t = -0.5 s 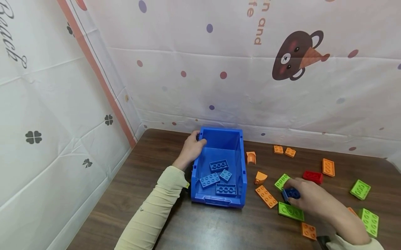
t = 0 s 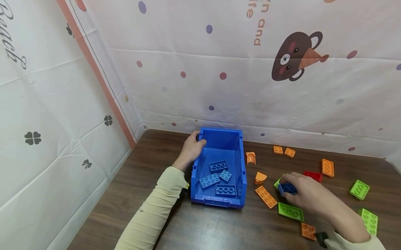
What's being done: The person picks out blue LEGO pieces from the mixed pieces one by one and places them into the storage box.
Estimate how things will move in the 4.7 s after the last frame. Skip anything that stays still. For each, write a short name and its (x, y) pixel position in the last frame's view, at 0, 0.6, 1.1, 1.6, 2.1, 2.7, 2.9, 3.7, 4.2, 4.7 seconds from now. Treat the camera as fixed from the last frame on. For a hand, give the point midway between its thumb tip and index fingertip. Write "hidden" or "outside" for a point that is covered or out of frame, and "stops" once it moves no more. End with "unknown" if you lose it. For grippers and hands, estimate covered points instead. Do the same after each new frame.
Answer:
dark blue LEGO brick: (287, 188) (281, 182) (270, 174) (264, 164) (253, 158) (235, 163) (228, 168) (211, 183) (207, 186) (206, 186)
right hand: (284, 192) (277, 185) (267, 178) (260, 168) (249, 162) (232, 169) (226, 173) (209, 189) (205, 191) (205, 191)

